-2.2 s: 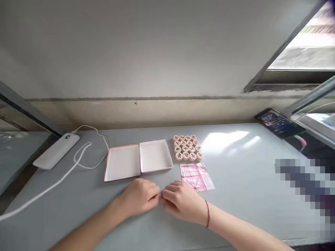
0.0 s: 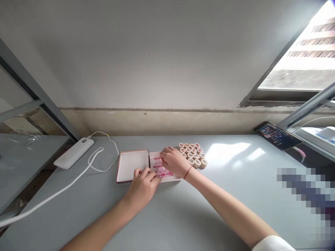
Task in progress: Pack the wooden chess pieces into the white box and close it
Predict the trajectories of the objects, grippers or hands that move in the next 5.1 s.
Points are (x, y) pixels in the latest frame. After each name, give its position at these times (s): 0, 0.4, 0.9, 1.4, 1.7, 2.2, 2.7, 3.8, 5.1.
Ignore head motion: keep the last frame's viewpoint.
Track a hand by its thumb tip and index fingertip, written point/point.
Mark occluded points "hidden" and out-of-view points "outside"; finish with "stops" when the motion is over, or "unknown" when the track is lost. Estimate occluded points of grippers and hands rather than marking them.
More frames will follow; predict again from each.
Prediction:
folded red-lined chessboard sheet: (162, 168) (160, 167) (171, 172) stops
round wooden piece, red character: (182, 146) (182, 146) (181, 145) (166, 148) (170, 150) (158, 158) (157, 157) hidden hidden
round wooden piece, red character: (187, 146) (187, 146) (187, 146) (187, 146) (187, 146) (187, 146) (187, 146) (186, 145) (170, 156)
left hand: (156, 179)/(159, 183) (157, 180)/(158, 184) (154, 156)/(156, 155) (166, 152)/(168, 141) (157, 155)/(158, 155) (149, 153)/(152, 151) (150, 156)/(154, 154) (154, 158)/(157, 158) (161, 160)/(161, 158)
right hand: (165, 159)/(163, 161) (163, 170)/(160, 167) (180, 147)/(179, 144) (164, 149)/(163, 146) (166, 148)/(166, 146) (160, 161)/(154, 156) (160, 160)/(157, 159) (183, 146)/(184, 144) (170, 158)/(165, 154)

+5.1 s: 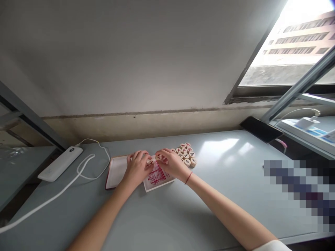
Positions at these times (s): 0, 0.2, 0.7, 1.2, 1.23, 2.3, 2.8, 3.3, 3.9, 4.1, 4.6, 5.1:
round wooden piece, red character: (159, 158) (153, 162) (150, 163) hidden hidden hidden hidden hidden hidden hidden hidden hidden
round wooden piece, red character: (183, 146) (183, 146) (183, 146) (180, 145) (181, 145) (161, 161) (170, 159) (164, 162) (163, 160) (163, 159) (155, 161) (155, 161)
left hand: (151, 163)/(151, 161) (145, 164)/(147, 155) (146, 166)/(148, 159) (151, 163)/(153, 160) (151, 164)/(153, 159) (160, 165)/(163, 156) (162, 166)/(160, 163) (156, 163)/(161, 159) (156, 162)/(158, 163) (155, 166)/(157, 156) (151, 165)/(153, 160) (157, 165)/(159, 157)
right hand: (159, 160)/(154, 157) (153, 164)/(150, 162) (152, 165)/(150, 164) (180, 144)/(179, 143) (180, 144)/(179, 143) (158, 164)/(154, 157) (169, 159)/(164, 156) (166, 165)/(158, 162) (166, 163)/(160, 159) (165, 162)/(160, 157) (158, 163)/(156, 163) (183, 140)/(187, 141)

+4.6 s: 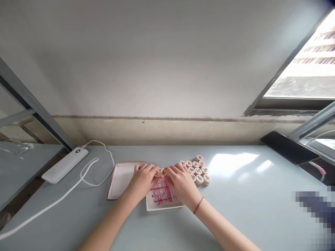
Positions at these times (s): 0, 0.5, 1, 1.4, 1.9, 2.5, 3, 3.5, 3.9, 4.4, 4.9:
round wooden piece, red character: (199, 158) (198, 157) (190, 155) (184, 167) (177, 172) (170, 170) stops
round wooden piece, red character: (183, 164) (183, 164) (183, 164) hidden hidden hidden (181, 166) (160, 180) (161, 180) (153, 184) (154, 185)
left hand: (158, 176)/(161, 171) (165, 177)/(168, 169) (173, 176)/(173, 159) (172, 175)/(174, 173) (169, 173)/(168, 174) (150, 176)/(154, 171) (150, 178)/(154, 171) (161, 186)/(163, 172) (153, 186)/(158, 184) (146, 183)/(149, 183) (143, 181)/(147, 181)
right hand: (167, 175)/(164, 176) (196, 152)/(200, 153) (186, 154)/(186, 152) (181, 169)/(182, 165) (180, 175)/(173, 170) (176, 168)/(173, 166) (183, 164)/(180, 163) (161, 179)/(159, 176) (164, 177)/(164, 177) (161, 185)/(154, 184) (158, 189)/(153, 184)

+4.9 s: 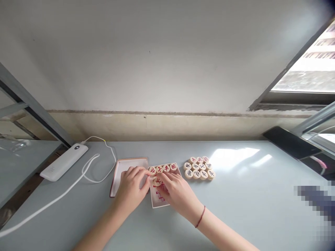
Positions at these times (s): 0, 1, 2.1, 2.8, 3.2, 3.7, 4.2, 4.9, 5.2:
round wooden piece, red character: (193, 160) (193, 159) (170, 179) (166, 179) (164, 178) (162, 176) (162, 176) hidden hidden
round wooden piece, red character: (199, 160) (199, 160) (199, 160) (199, 160) (199, 160) (199, 158) (198, 157) (176, 167) (177, 179)
left hand: (146, 177)/(150, 177) (159, 175)/(163, 178) (168, 184)/(174, 175) (160, 180)/(163, 169) (157, 181)/(161, 166) (164, 182)/(166, 165) (164, 177)/(167, 176) (170, 183)/(171, 167) (171, 185)/(179, 176)
right hand: (161, 185)/(156, 180) (191, 157)/(190, 155) (170, 179)/(167, 174) (168, 183)/(161, 179) (167, 181)/(163, 177) (188, 159)/(184, 158) (198, 162)/(196, 160) (177, 169)/(174, 166) (175, 183)/(171, 177)

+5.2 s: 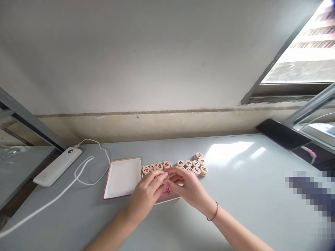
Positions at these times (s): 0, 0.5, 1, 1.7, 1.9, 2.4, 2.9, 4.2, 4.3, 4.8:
round wooden piece, red character: (168, 177) (172, 170) (164, 175) (163, 173) stops
round wooden piece, red character: (199, 155) (199, 155) (199, 155) (199, 155) (199, 155) (200, 157) (197, 161) hidden hidden (169, 175)
left hand: (163, 183)/(170, 174) (165, 177)/(167, 179) (154, 178)/(159, 178) (154, 179)/(159, 179) (154, 179)/(159, 179) (155, 180)/(161, 180) (156, 180)/(161, 182) (157, 182)/(162, 176) stops
right hand: (166, 181)/(163, 176) (176, 173)/(166, 172) (167, 182)/(162, 182) (165, 188)/(163, 187) (165, 185)/(163, 184) (190, 158)/(191, 159) (189, 158)/(192, 161) (173, 181)/(167, 176) (174, 179)/(168, 174) (173, 180)/(172, 185)

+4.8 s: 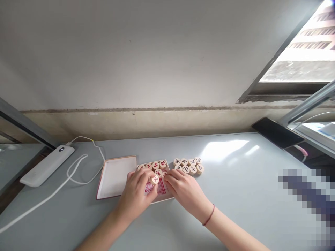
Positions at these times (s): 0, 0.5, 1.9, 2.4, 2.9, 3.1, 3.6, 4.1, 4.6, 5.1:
round wooden piece, red character: (155, 179) (160, 184) hidden hidden hidden hidden hidden hidden hidden hidden
round wooden piece, black character: (177, 162) (177, 162) (177, 162) (177, 162) (161, 182) (162, 182) (166, 176) (163, 177) (145, 186) (144, 182)
round wooden piece, black character: hidden hidden hidden hidden hidden (158, 183) (146, 189) (144, 189) hidden hidden
left hand: (152, 182)/(156, 178) (159, 186)/(160, 183) (162, 199)/(161, 200) (168, 206)/(164, 196) (158, 186)/(161, 173) (156, 186)/(158, 169) (146, 191)/(146, 192) (143, 189)/(145, 193) (140, 205)/(138, 201) (140, 198)/(139, 201)
right hand: (169, 179)/(167, 184) (161, 186)/(158, 184) (171, 168)/(172, 167) (175, 167)/(171, 165) (162, 185)/(153, 183) (160, 186)/(154, 176) (167, 180)/(163, 179) (167, 182)/(157, 181) (151, 191)/(147, 194) (172, 170)/(165, 163)

